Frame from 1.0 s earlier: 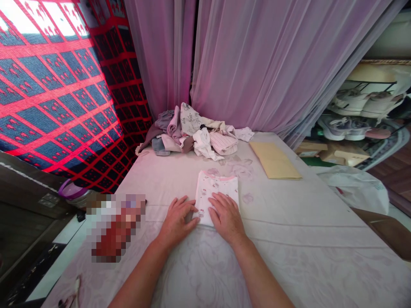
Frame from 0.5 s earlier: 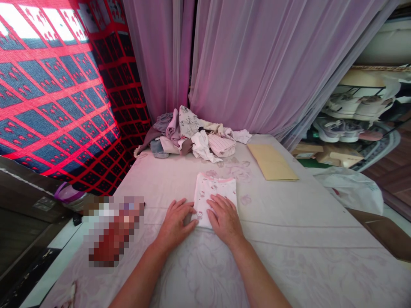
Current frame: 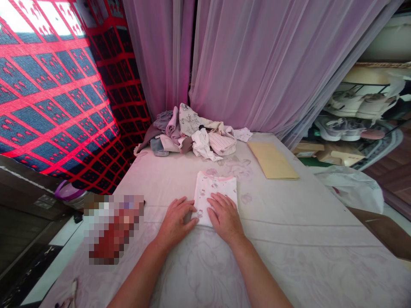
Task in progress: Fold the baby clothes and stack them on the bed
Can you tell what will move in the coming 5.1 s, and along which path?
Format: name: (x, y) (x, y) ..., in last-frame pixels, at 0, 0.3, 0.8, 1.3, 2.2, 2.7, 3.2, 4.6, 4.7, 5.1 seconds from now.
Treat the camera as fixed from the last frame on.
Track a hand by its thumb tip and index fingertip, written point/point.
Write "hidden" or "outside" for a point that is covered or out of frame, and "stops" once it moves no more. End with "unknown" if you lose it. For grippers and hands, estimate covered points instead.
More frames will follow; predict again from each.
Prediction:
white printed baby garment: (216, 198) (216, 198) (216, 196) (214, 186) (223, 207) (225, 205) (226, 204) (279, 153) (287, 135) (272, 154)
left hand: (195, 219)/(196, 213) (195, 219)/(196, 212) (192, 214)/(196, 209) (188, 211)/(192, 197) (200, 213)/(200, 198) (200, 181)/(199, 181) (214, 191)/(215, 181) (192, 186)/(189, 179) stops
right hand: (210, 207)/(206, 200) (210, 207)/(206, 200) (206, 227)/(204, 205) (220, 199)/(215, 191) (236, 196)/(234, 186) (241, 184)/(238, 185) (234, 190)/(231, 182) (290, 139)/(285, 137) (295, 125)/(290, 121) (282, 169)/(274, 165)

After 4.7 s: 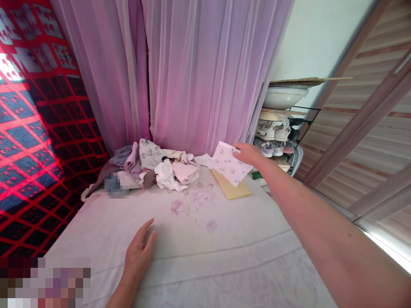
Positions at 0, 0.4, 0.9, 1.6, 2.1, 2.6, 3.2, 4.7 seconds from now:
white printed baby garment: (231, 163) (228, 178) (230, 181) stops
plain white baby shirt: (166, 175) (166, 175) (166, 175) (166, 175) (166, 175) (166, 175) (166, 175) (183, 206)
left hand: (154, 231)/(152, 221) (155, 232)/(153, 223) (156, 232)/(153, 222) (156, 232)/(154, 223) (156, 233)/(153, 224) (156, 232)/(155, 224) (155, 232)/(157, 222) (160, 237)/(162, 220)
right hand: (234, 155)/(231, 152) (238, 190)/(232, 187) (242, 193)/(235, 190) (227, 191)/(229, 184) (221, 178)/(223, 173) (225, 177)/(229, 173) (208, 197)/(208, 193) (218, 224)/(213, 221)

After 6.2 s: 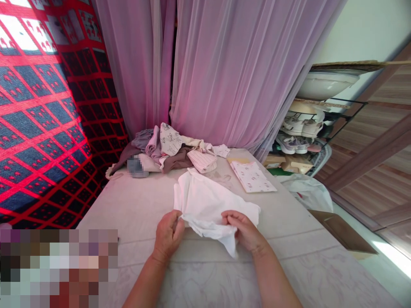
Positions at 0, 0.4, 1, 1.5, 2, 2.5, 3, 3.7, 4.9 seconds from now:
plain white baby shirt: (214, 209) (210, 205) (212, 197) (223, 182) (223, 187) (207, 224) (205, 224) (201, 226) (190, 222)
left hand: (180, 219)/(183, 222) (180, 215)/(181, 214) (179, 214)/(181, 209) (167, 164)/(170, 161) (179, 116)/(172, 115) (178, 193)/(181, 188) (166, 198)/(160, 200) (162, 221)/(157, 222) (160, 217)/(158, 223)
right hand: (229, 219)/(224, 217) (220, 226)/(217, 213) (246, 187)/(242, 179) (284, 160)/(277, 150) (309, 133)/(306, 125) (253, 196)/(248, 195) (258, 218)/(257, 222) (191, 187)/(186, 187) (171, 166)/(170, 165)

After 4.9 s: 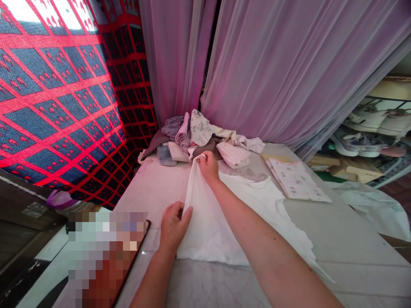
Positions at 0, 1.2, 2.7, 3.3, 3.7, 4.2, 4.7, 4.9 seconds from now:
plain white baby shirt: (222, 219) (229, 216) (223, 216) (222, 216) (224, 215) (232, 215) (238, 219) (238, 218)
left hand: (190, 208)/(187, 213) (208, 224)/(208, 210) (206, 222)/(207, 210) (206, 222)/(207, 209) (205, 218)/(207, 209) (200, 225)/(202, 223) (179, 245)/(177, 236) (180, 249)/(173, 233)
right hand: (202, 156)/(200, 156) (271, 182)/(270, 175) (204, 169)/(203, 167) (203, 176)/(202, 169) (218, 192)/(218, 181) (257, 262)/(252, 251) (259, 267)/(252, 267) (260, 267)/(252, 266)

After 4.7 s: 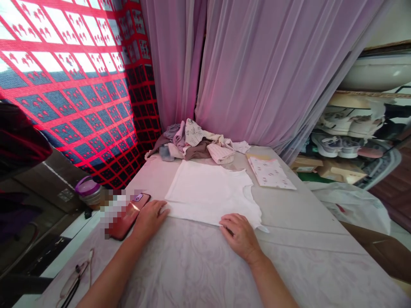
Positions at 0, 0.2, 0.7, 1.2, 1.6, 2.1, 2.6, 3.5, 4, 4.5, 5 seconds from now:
plain white baby shirt: (212, 194) (212, 194) (211, 194) (210, 194) (211, 192) (211, 186) stops
left hand: (169, 209)/(168, 206) (169, 212)/(166, 204) (166, 217)/(169, 216) (164, 214)/(169, 214) (166, 205)/(168, 204) (180, 182)/(177, 180) (177, 185)/(176, 177) (195, 198)/(194, 187) (195, 197)/(193, 187) (195, 199)/(196, 189) (211, 213)/(214, 204)
right hand: (223, 225)/(218, 226) (223, 225)/(219, 225) (223, 226)/(221, 230) (232, 227)/(224, 218) (262, 227)/(254, 223) (256, 198)/(254, 200) (256, 202)/(259, 196) (245, 222)/(240, 210) (258, 208)/(257, 211) (257, 209)/(254, 204) (235, 213)/(229, 210)

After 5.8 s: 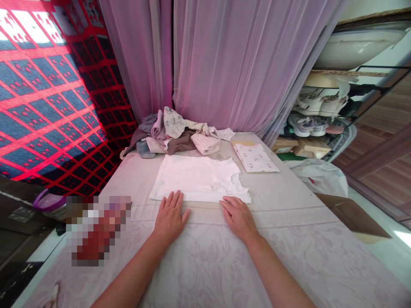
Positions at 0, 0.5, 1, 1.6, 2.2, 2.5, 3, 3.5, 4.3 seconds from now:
left hand: (187, 210)/(183, 195) (160, 200)/(156, 191) (156, 194)/(154, 192) (157, 191)/(155, 194) (156, 190)/(154, 188) (157, 188)/(153, 181) (205, 191)/(203, 188) (205, 187)/(206, 183) (178, 202)/(173, 187)
right hand: (224, 208)/(218, 203) (224, 207)/(218, 203) (247, 200)/(250, 198) (243, 197)/(245, 192) (247, 196)/(249, 189) (245, 196)/(250, 189) (245, 196)/(246, 189) (249, 196)/(248, 189) (206, 208)/(203, 196)

